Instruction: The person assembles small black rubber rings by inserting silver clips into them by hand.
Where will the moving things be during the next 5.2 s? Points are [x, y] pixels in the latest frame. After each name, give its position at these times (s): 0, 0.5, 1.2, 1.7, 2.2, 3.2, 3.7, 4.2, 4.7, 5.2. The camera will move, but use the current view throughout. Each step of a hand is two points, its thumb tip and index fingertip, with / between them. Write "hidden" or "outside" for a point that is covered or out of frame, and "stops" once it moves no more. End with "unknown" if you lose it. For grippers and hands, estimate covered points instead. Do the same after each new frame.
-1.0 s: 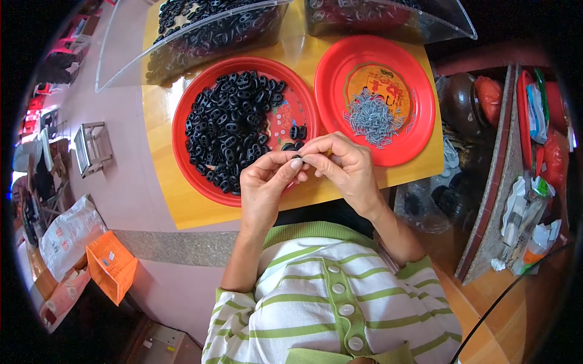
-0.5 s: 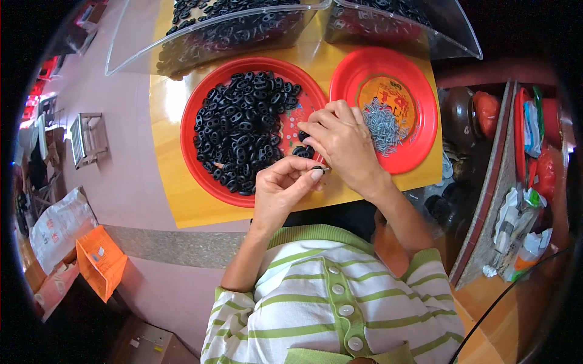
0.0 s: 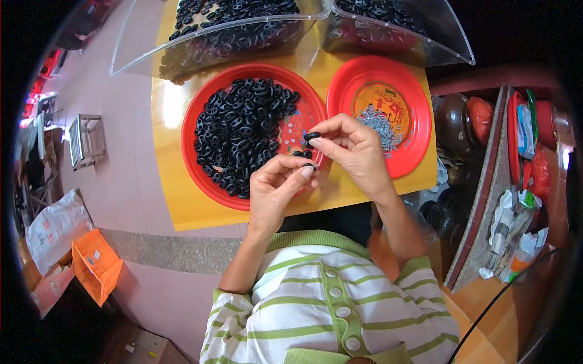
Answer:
black oval ring: [309, 167] [310, 146] [313, 140] [314, 142] [315, 139] [320, 140] [314, 165] [365, 75] hidden hidden
black oval ring: [312, 136] [332, 132] [327, 134] [328, 135] [322, 135] [322, 138] [315, 164] [367, 73] hidden hidden
left hand: [310, 170]/[312, 164] [308, 151]/[310, 146] [313, 146]/[313, 141] [313, 147]/[313, 140] [313, 146]/[315, 136] [305, 142]/[306, 129] [305, 170]/[303, 163] [286, 129]/[287, 112] [283, 119]/[283, 104] [285, 129]/[281, 119]
right hand: [316, 143]/[315, 137] [339, 136]/[334, 125] [333, 140]/[329, 131] [335, 142]/[329, 134] [332, 142]/[327, 134] [322, 157]/[327, 136] [313, 179]/[319, 161] [365, 87]/[368, 66] [402, 104]/[404, 92] [375, 146]/[378, 136]

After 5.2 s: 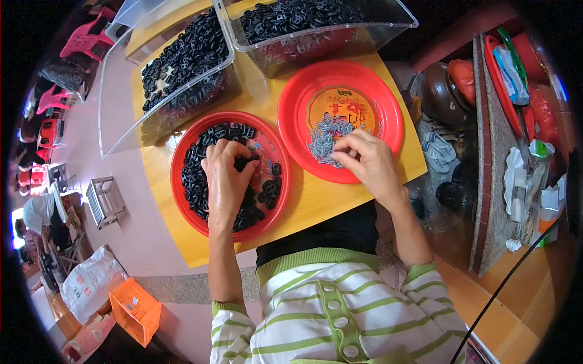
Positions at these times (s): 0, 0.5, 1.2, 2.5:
small silver clip: hidden hidden [336, 117] [303, 138]
left hand: [253, 163]/[245, 156] [247, 162]/[242, 150] [253, 164]/[249, 155] [298, 143]/[294, 141]
right hand: [342, 153]/[342, 142] [345, 117]/[344, 111] [346, 120]/[348, 117] [310, 137]/[310, 139]

